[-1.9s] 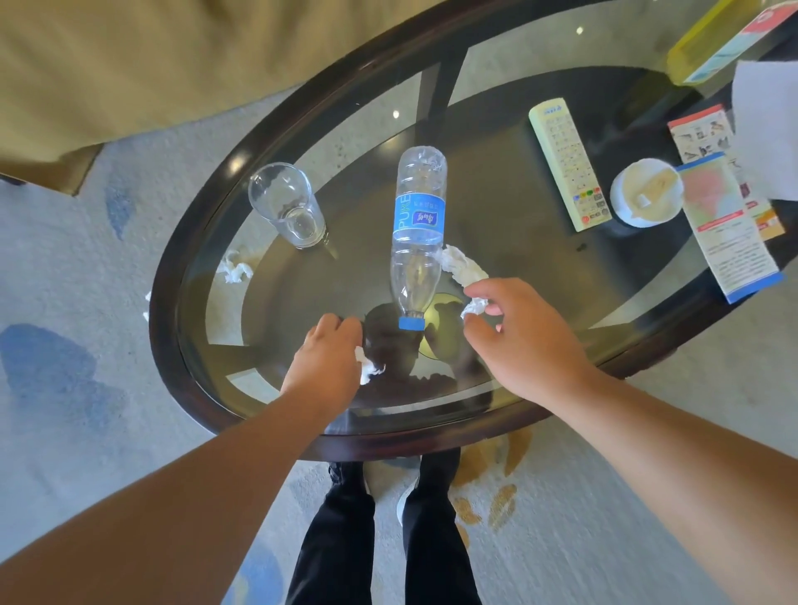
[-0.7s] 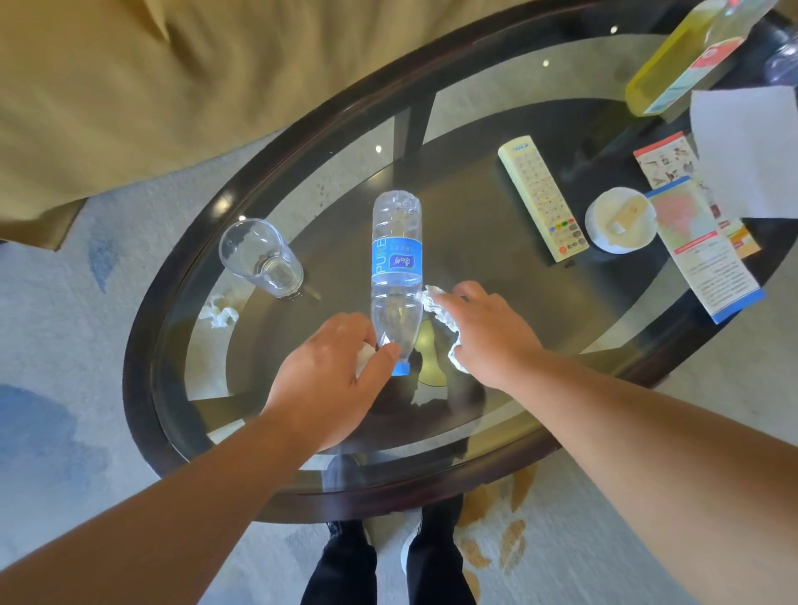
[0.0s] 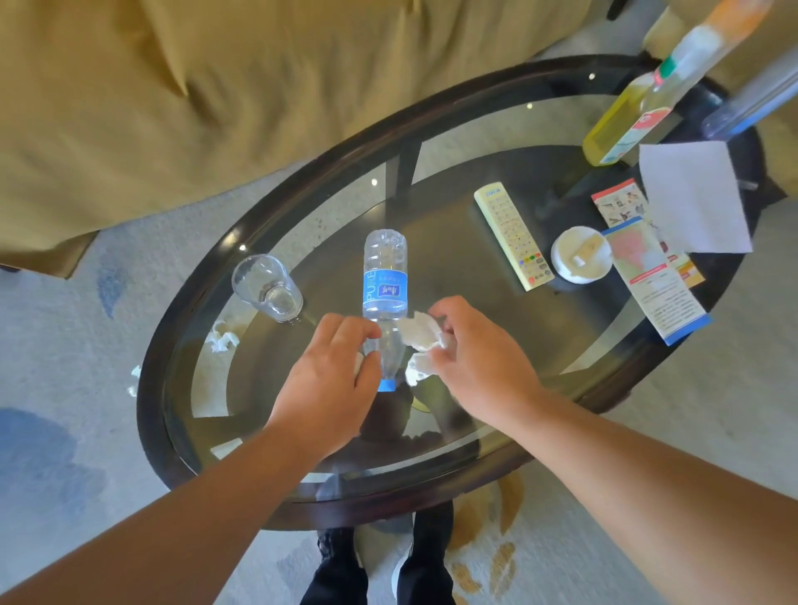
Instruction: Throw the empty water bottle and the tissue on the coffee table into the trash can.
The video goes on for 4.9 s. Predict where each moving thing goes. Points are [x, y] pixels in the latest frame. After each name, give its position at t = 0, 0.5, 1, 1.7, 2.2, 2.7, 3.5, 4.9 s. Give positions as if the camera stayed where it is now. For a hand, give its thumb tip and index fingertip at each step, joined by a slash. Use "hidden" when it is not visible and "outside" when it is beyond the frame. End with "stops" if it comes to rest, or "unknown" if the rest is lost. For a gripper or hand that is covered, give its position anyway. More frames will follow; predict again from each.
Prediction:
long crumpled white tissue: [421, 343] [332, 317] [304, 329] [316, 326] [319, 334] [324, 325] hidden hidden
left hand: [372, 348]/[378, 330] [335, 316]/[353, 280] [312, 328]/[314, 322] [322, 321]/[332, 314] [329, 325]/[337, 323] [333, 318]/[341, 318] unknown
right hand: [434, 343]/[429, 322] [333, 331]/[342, 337] [374, 321]/[354, 291] [357, 288]/[403, 269] [349, 287]/[403, 284] [361, 281]/[403, 269] unknown

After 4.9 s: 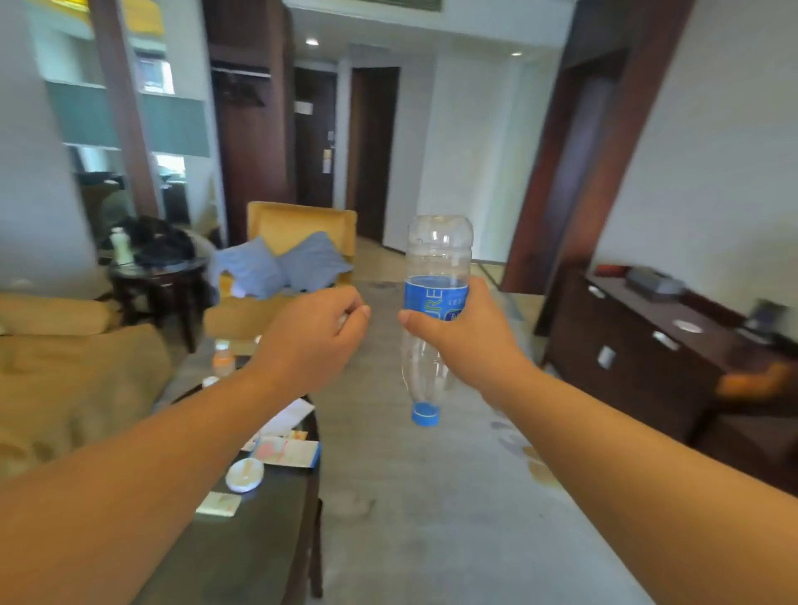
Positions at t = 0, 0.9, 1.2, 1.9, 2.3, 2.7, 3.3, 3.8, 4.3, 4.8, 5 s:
clear water bottle with light blue label: [434, 314] outside hidden hidden hidden hidden hidden hidden hidden hidden hidden
left hand: [365, 302]/[356, 324] outside outside unknown
right hand: [399, 312]/[437, 287] outside unknown

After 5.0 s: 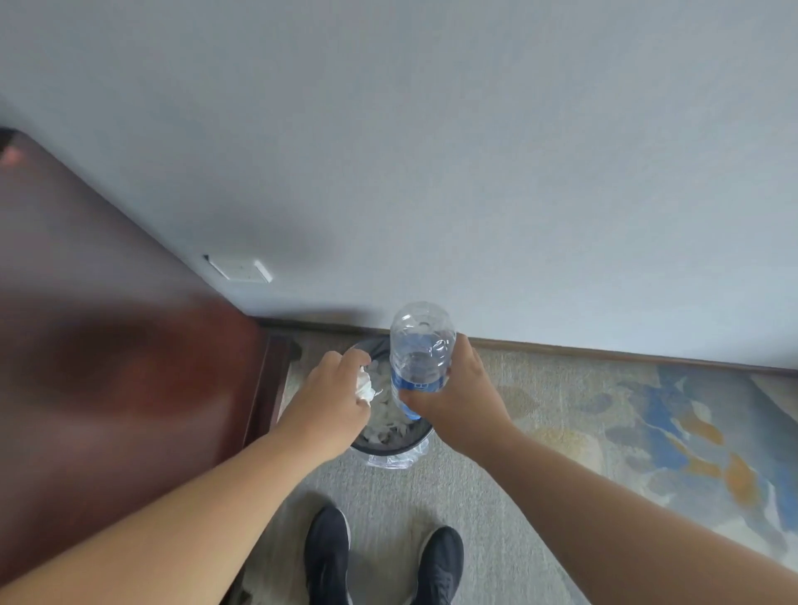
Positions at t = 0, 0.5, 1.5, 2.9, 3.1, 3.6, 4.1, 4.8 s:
clear water bottle with light blue label: [421, 359] [380, 396] [380, 396] [380, 396] hidden hidden hidden hidden
right hand: [401, 387]/[427, 350] [409, 402]/[439, 348] unknown

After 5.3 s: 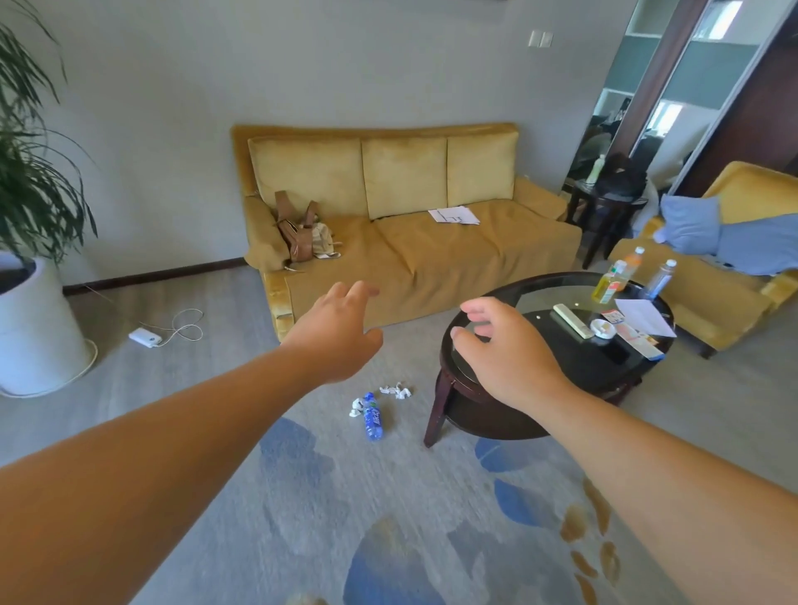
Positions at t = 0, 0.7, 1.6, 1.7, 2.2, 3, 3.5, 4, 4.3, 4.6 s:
left hand: [381, 322]/[377, 279] [370, 250]/[367, 225] [318, 213]/[322, 200] [323, 215]/[328, 202] [380, 227]/[386, 218] [402, 267]/[415, 265] [391, 338]/[401, 337] [387, 378]/[399, 374] [385, 390]/[396, 391] [385, 390]/[392, 392]
right hand: [455, 324]/[458, 302] [415, 240]/[418, 230] [346, 204]/[354, 201] [348, 208]/[356, 206] [398, 219]/[408, 220] [410, 269]/[421, 273] [393, 343]/[403, 347] [383, 386]/[393, 388] [383, 392]/[393, 394] [384, 393]/[394, 395]

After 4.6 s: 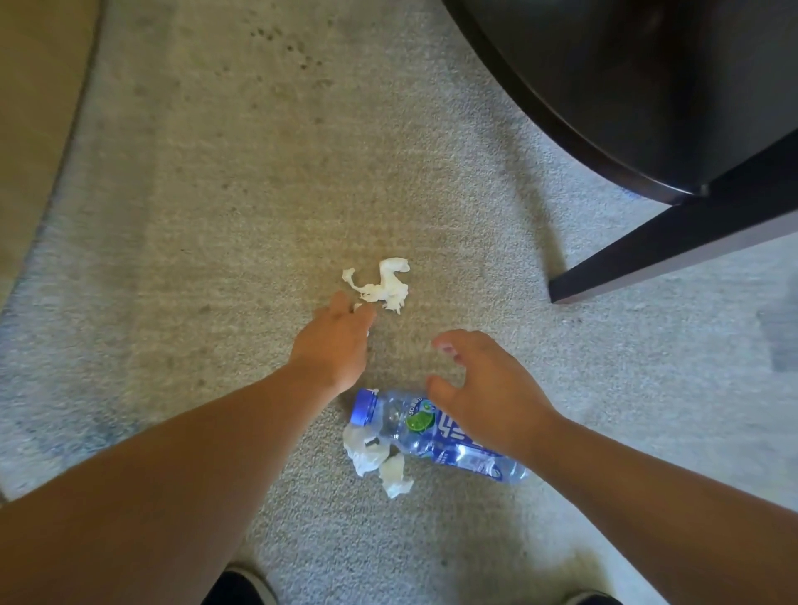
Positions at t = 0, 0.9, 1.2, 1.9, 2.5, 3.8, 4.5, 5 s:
plastic bottle with dark blue lime label: [440, 435] [440, 435] [440, 435] [440, 435] [436, 426] [488, 354] [486, 361] [485, 351]
twisted white tissue: [383, 287] [397, 283] [396, 279] [351, 301] [316, 334] hidden hidden hidden
crumpled white tissue wad: [365, 450] [365, 450] [365, 450] [365, 450] [365, 450] [371, 424] [370, 418] [391, 422]
left hand: [354, 337]/[368, 317] [381, 276]/[391, 267] [393, 299]/[412, 275] [348, 302]/[354, 300] [340, 330]/[322, 331] [385, 459]/[396, 399] [359, 438]/[364, 424] [374, 430]/[400, 424]
right hand: [421, 373]/[428, 332] [440, 343]/[446, 302] [454, 351]/[461, 308] [422, 392]/[425, 340] [416, 463]/[431, 376] [464, 390]/[488, 330] [464, 396]/[488, 332] [464, 390]/[493, 324]

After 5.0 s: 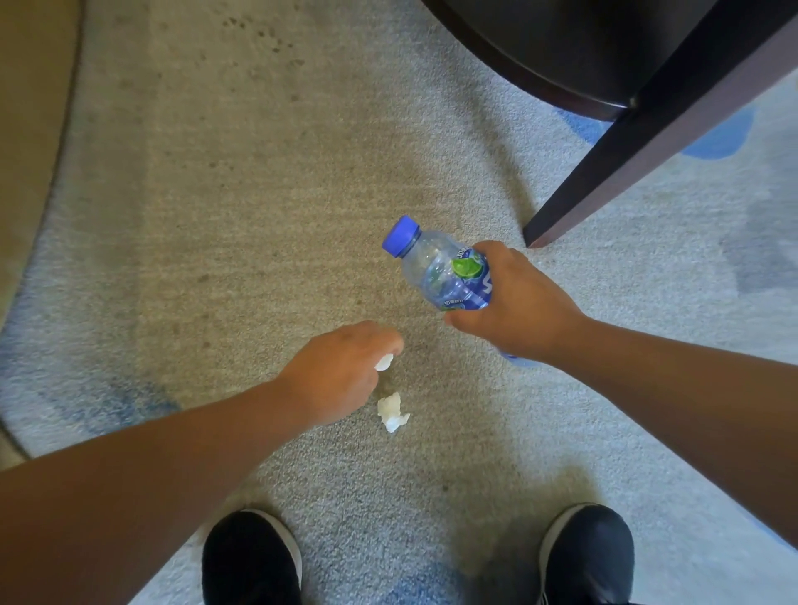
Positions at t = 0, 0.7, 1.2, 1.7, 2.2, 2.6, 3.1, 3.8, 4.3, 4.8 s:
plastic bottle with dark blue lime label: [461, 282] [469, 292] [468, 287] [502, 238] hidden hidden hidden hidden hidden hidden
small white tissue scrap: [393, 413] [401, 419] [404, 402] [345, 293] hidden hidden hidden hidden hidden hidden
left hand: [367, 362]/[390, 354] [401, 421]/[409, 397] [395, 402]/[407, 388] [345, 290]/[360, 265] unknown
right hand: [443, 313]/[465, 254] [451, 323]/[473, 268] [454, 316]/[474, 261] [474, 295]/[505, 180] unknown

